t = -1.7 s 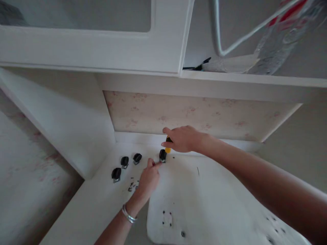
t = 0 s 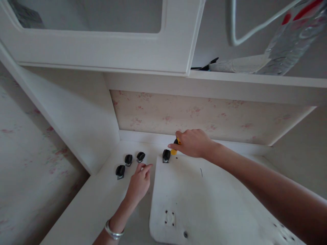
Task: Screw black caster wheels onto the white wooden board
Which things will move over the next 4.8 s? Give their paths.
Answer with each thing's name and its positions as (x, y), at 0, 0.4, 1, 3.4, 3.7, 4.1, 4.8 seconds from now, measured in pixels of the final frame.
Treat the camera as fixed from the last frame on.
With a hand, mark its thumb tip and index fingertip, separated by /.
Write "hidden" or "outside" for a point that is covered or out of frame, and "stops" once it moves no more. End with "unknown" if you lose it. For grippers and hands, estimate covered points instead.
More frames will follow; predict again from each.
yellow and black screwdriver: (175, 149) (174, 150) (176, 150) (203, 180) (190, 160) (180, 154) (175, 152)
left hand: (148, 170)/(152, 166) (131, 179)/(135, 177) (135, 173)/(137, 175) (156, 175)/(157, 175) (152, 181)/(153, 180) (152, 185)/(153, 182) (153, 187)/(154, 182)
right hand: (169, 144)/(179, 140) (167, 142)/(180, 140) (170, 140)/(185, 143) (220, 182)/(218, 182) (197, 154)/(200, 158) (184, 148)/(187, 151) (177, 145)/(181, 148)

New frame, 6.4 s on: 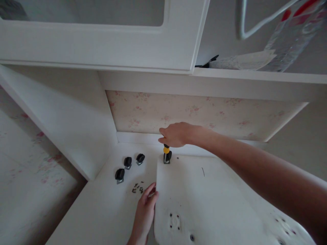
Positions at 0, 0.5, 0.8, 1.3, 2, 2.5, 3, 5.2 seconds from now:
right hand: (159, 140)/(162, 135) (161, 142)/(162, 134) (161, 143)/(162, 134) (162, 143)/(162, 134) (162, 142)/(164, 136) (162, 144)/(163, 135) (161, 145)/(163, 136) (162, 149)/(161, 137)

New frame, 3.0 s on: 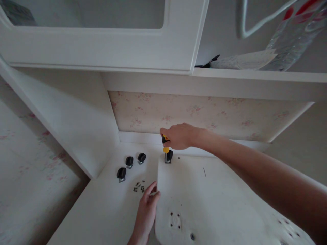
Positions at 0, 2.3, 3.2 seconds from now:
right hand: (163, 144)/(164, 136) (163, 148)/(162, 136) (163, 145)/(174, 141)

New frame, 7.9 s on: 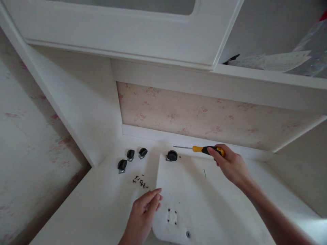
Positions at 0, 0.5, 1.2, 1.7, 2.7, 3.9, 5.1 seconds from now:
yellow and black screwdriver: (200, 149) (177, 134) (167, 139) (167, 139) stops
small dark screw: (175, 146) (164, 148) (164, 157) (164, 157) (164, 157) (164, 158) hidden
left hand: (161, 195)/(163, 191) (160, 200)/(165, 194) (159, 201)/(165, 198) (159, 201)/(165, 198) (159, 200)/(165, 198) (159, 200)/(164, 198) (171, 142)/(170, 137)
right hand: (210, 148)/(212, 153) (180, 125)/(184, 127) (165, 130)/(168, 130) (166, 130)/(169, 131) (168, 129)/(171, 129) (163, 128)/(170, 127) (163, 129)/(171, 128)

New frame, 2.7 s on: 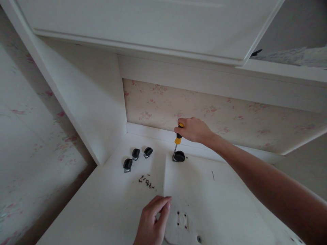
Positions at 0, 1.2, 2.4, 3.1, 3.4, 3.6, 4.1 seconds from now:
left hand: (170, 204)/(176, 201) (170, 203)/(175, 202) (180, 143)/(179, 137) (181, 144)/(180, 139) stops

